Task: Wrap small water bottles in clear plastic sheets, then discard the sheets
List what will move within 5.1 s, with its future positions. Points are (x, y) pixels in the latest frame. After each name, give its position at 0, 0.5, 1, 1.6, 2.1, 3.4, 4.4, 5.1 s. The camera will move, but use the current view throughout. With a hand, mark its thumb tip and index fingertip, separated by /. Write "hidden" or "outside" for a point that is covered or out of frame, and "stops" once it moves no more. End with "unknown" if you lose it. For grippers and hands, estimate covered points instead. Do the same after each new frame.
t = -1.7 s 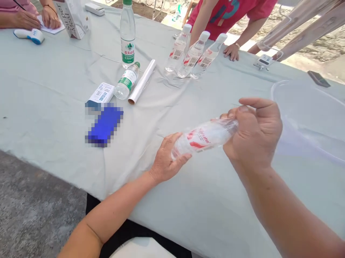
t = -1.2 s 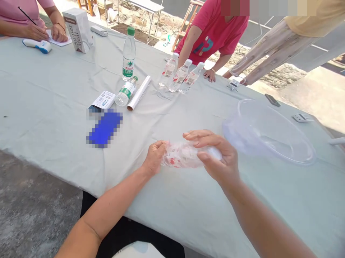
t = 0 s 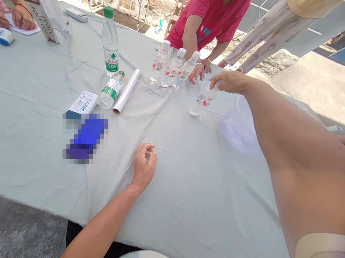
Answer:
small water bottle with red-and-white label: (205, 98) (194, 58) stops
clear plastic sheet: hidden hidden hidden (183, 183) (165, 181) (189, 182) (186, 168) (182, 173)
left hand: (153, 152)/(155, 148) (155, 153)/(157, 150) (157, 153)/(158, 149) (173, 160)/(172, 151) (160, 147)/(157, 149) (168, 167)/(157, 164) (167, 173)/(171, 153) (163, 193)/(162, 155)
right hand: (222, 84)/(213, 91) (254, 93)/(256, 82) (295, 104)/(292, 101) (168, 193)/(162, 188) (200, 167)/(194, 167) (205, 164)/(208, 162) (225, 170)/(223, 161) (224, 154)/(219, 150)

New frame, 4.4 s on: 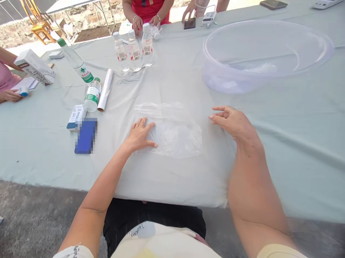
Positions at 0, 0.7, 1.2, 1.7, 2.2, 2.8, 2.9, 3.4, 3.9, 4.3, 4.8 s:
small water bottle with red-and-white label: (147, 46) (147, 46) (147, 46) (153, 54) (160, 135) (150, 145) (148, 138) (140, 137) (143, 137) stops
clear plastic sheet: (170, 131) (166, 137) (162, 140) (162, 140) (162, 140) (162, 140) (162, 140) (162, 140) (160, 138) stops
left hand: (156, 142)/(155, 125) (157, 159)/(149, 130) (161, 161)/(150, 129) (160, 159)/(150, 129) (157, 159)/(147, 125) (142, 145)/(130, 116) (142, 146)/(130, 115) (124, 139)/(123, 131) (129, 153)/(129, 158) (132, 153)/(131, 158) (138, 156)/(136, 155)
right hand: (208, 118)/(207, 111) (208, 105)/(206, 104) (149, 62)/(156, 42) (150, 59)/(157, 55) (153, 125)/(151, 131) (145, 132)/(149, 141) (144, 128)/(147, 137) (136, 133)/(145, 124) (148, 113)/(148, 111) (141, 110)/(138, 110) (130, 117)/(125, 122)

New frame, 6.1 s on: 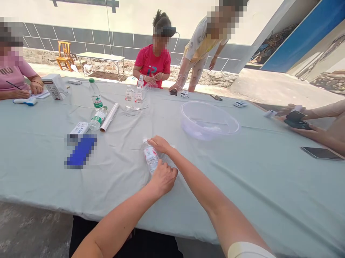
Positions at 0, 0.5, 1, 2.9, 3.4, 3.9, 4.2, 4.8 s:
small water bottle with red-and-white label: (152, 158) (157, 159) (172, 160) (158, 119) stops
clear plastic sheet: (154, 159) (158, 161) (172, 162) (157, 119) stops
smartphone with blue-purple screen: (81, 152) (81, 152) (81, 152) (81, 152) (83, 150) (81, 150) (78, 152) (131, 127)
left hand: (170, 177)/(170, 175) (182, 185)/(181, 175) (191, 202)/(189, 199) (138, 189)/(142, 190) (82, 161)/(77, 153) (87, 153)/(68, 152) (88, 157)/(75, 160) (136, 127)/(132, 131)
right hand: (148, 141)/(154, 147) (153, 142)/(150, 142) (171, 145)/(169, 145) unknown

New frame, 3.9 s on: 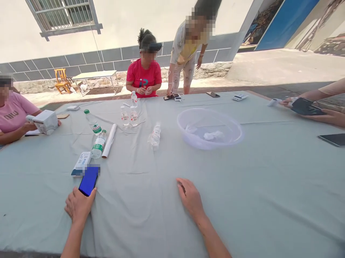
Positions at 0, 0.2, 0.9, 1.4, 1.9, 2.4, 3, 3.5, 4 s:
smartphone with blue-purple screen: (89, 181) (87, 184) (132, 149) (137, 151) (144, 156) (143, 154) (143, 155) (145, 156) (154, 163)
left hand: (95, 186)/(77, 187) (95, 190)/(84, 194) (136, 153)/(134, 155) (142, 155)/(137, 152) (137, 155)/(139, 154) (133, 154)/(139, 152) (134, 155)/(139, 153) (135, 154)/(139, 155) (142, 157)/(147, 161)
right hand: (180, 184)/(176, 180) (181, 184)/(175, 182) (178, 176)/(173, 175) (151, 143)/(143, 140) (151, 144)/(143, 147) (147, 149)/(140, 150) (147, 149)/(141, 149) (154, 143)/(142, 147) (155, 143)/(149, 148)

